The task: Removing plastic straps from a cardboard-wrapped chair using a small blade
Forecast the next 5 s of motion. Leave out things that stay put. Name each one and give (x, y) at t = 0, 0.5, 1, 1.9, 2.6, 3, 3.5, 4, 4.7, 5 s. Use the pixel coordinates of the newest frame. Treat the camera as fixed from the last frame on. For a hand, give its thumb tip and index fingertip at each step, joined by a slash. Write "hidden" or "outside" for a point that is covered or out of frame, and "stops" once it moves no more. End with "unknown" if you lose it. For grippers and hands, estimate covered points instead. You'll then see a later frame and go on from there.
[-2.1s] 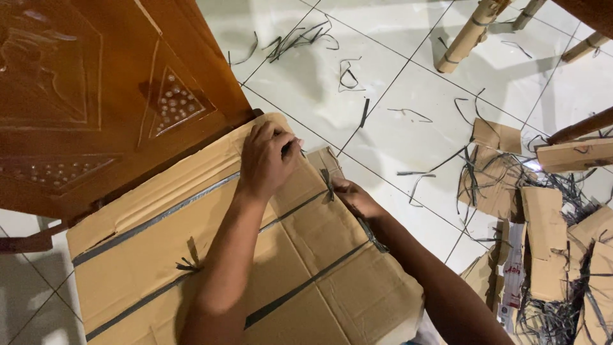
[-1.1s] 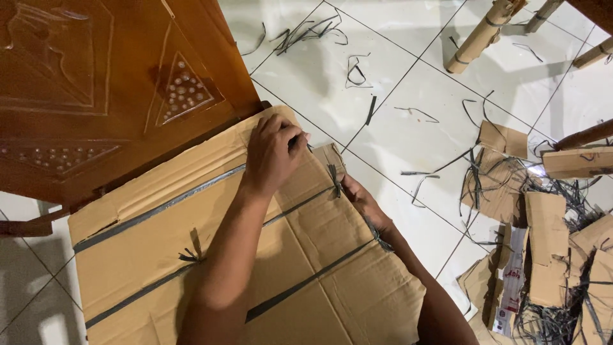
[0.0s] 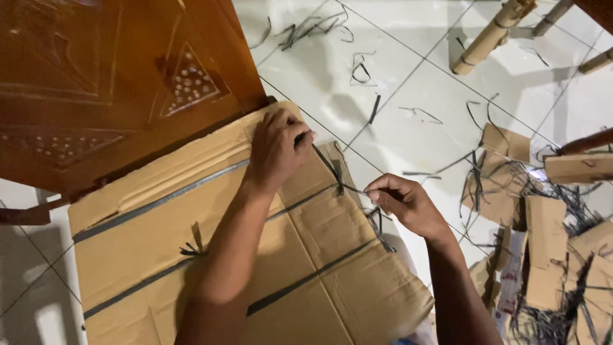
left hand: (311, 137)/(306, 136) (310, 137)/(304, 136) (310, 136)/(305, 136) (311, 136)/(311, 131) (317, 222)/(316, 211) outside outside outside outside (307, 338)/outside
right hand: (375, 195)/(369, 195) (366, 232)/(360, 219) (374, 244)/(363, 215) (379, 220)/(375, 212) (383, 257)/(384, 223) (389, 263)/(388, 232) (403, 270)/(396, 247) (407, 261)/(400, 239) (402, 258)/(397, 237) (401, 254)/(398, 234)

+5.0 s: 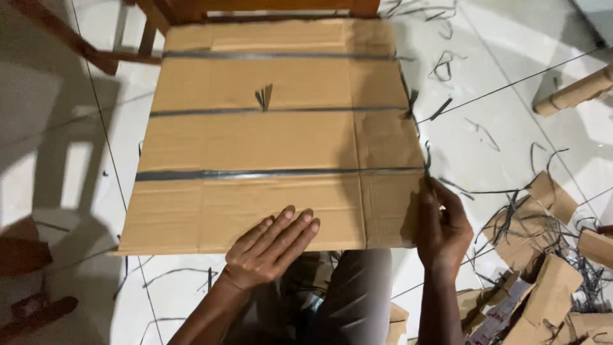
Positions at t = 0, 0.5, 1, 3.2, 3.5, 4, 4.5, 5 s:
long black plastic strap: hidden (305, 274) (294, 255) (362, 281) (285, 247) (290, 226) (384, 300) (286, 234)
left hand: (313, 224)/(316, 222) (304, 292)/(305, 286) (303, 296)/(311, 286) (210, 280)/(212, 280) (141, 246)/(139, 246) (129, 199)/(131, 198) (194, 275)/(198, 279) (277, 234)/(279, 235)
right hand: (430, 194)/(431, 183) (431, 209)/(432, 189) (417, 243)/(427, 219) (535, 294)/(537, 300) (407, 256)/(405, 256) (458, 232)/(465, 229) (450, 224)/(449, 211) (420, 253)/(424, 229)

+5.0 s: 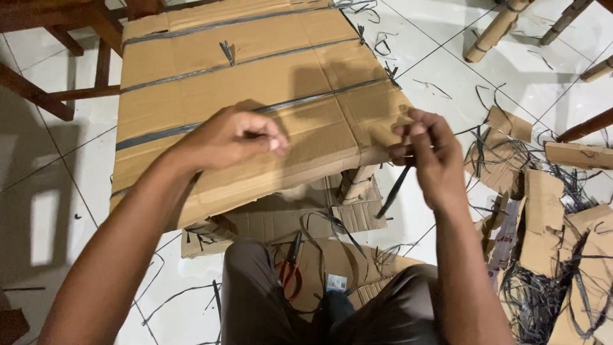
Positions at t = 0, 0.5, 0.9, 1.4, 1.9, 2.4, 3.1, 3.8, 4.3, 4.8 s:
long black plastic strap: (287, 153) (257, 156) (244, 154) (240, 159) (252, 153) (263, 149) (255, 155) (265, 150) stops
left hand: (279, 150)/(281, 155) (416, 121)/(424, 117) (426, 92)/(441, 90) (439, 74)/(446, 79) (459, 83)/(462, 94) (461, 89)/(466, 93) (409, 101)/(405, 101) (411, 100)/(415, 100) (411, 98)/(408, 104) (409, 103)/(411, 103)
right hand: (415, 126)/(412, 113) (423, 130)/(430, 113) (439, 111)/(434, 105) (442, 101)/(429, 100) (417, 95)/(429, 98) (421, 98)/(429, 105) (428, 100)/(430, 98) (430, 110)/(426, 105) (438, 103)/(432, 106) (454, 99)/(446, 107)

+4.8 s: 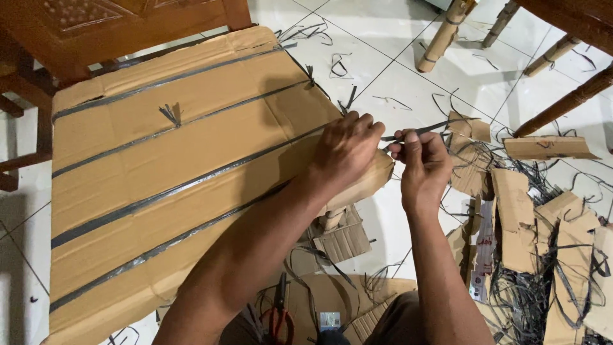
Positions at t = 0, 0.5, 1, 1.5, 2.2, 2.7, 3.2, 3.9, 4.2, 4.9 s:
long black plastic strap: (230, 213) (230, 214) (230, 214) (228, 214) (228, 215) (226, 217) (226, 215) (224, 218) (224, 209) (219, 220)
left hand: (370, 139)/(372, 140) (373, 139)/(377, 144) (373, 139)/(378, 142) (382, 137)/(378, 138) (375, 140)/(369, 145) (376, 138)/(367, 147) (385, 130)/(377, 140) (373, 133)/(379, 131) (378, 133)/(381, 124) (384, 125)/(375, 135)
right hand: (413, 133)/(407, 141) (423, 126)/(416, 132) (399, 128)/(395, 130) (392, 127)/(386, 125) (446, 122)/(439, 129) (476, 126)/(469, 124) (409, 130)/(404, 131) (395, 132)/(393, 132) (403, 131)/(395, 139) (400, 127)/(394, 136)

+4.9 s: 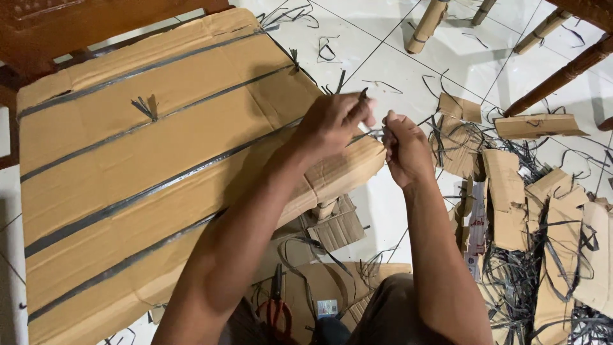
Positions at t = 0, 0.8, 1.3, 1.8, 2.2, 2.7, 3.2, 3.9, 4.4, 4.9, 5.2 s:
long black plastic strap: (206, 219) (205, 219) (205, 218) (204, 219) (201, 222) (200, 224) (182, 234) (188, 228) (192, 229) (198, 225) (197, 226)
left hand: (374, 112)/(365, 123) (374, 97)/(361, 127) (373, 97)/(363, 125) (379, 95)/(371, 127) (373, 96)/(362, 124) (376, 93)/(368, 125) (342, 130)/(345, 122) (370, 116)/(362, 134) (373, 120)/(358, 141) (379, 114)/(371, 127) (368, 120)/(372, 97)
right hand: (390, 113)/(385, 123) (403, 113)/(404, 114) (377, 126)/(365, 142) (391, 91)/(379, 96) (384, 96)/(380, 100) (380, 101)/(376, 103) (381, 103)/(376, 103) (375, 103)/(370, 104) (372, 100)/(368, 102) (372, 126)/(369, 125) (373, 137)/(376, 135)

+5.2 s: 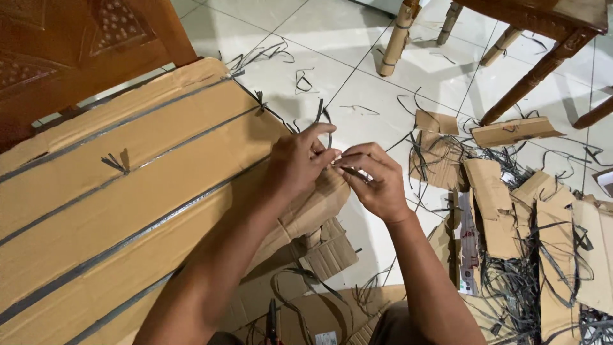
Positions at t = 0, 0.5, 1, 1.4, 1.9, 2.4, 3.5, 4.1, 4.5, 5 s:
long black plastic strap: (168, 276) (170, 277) (173, 272) (178, 269) (182, 264) (176, 268) (160, 281) (164, 278) (171, 274) (176, 270)
left hand: (333, 152)/(334, 131) (327, 167)/(328, 145) (323, 167)/(329, 141) (320, 165)/(325, 142) (333, 163)/(324, 163) (316, 164)/(310, 166) (324, 163)/(321, 164) (330, 160)/(330, 159) stops
right hand: (336, 168)/(338, 167) (335, 165)/(333, 168) (334, 155)/(334, 156) (336, 161)/(333, 165) (341, 156)/(337, 164) (343, 159)/(343, 164) (360, 131)/(356, 148) (355, 131)/(349, 149) (353, 132)/(348, 150) (353, 136)/(349, 154)

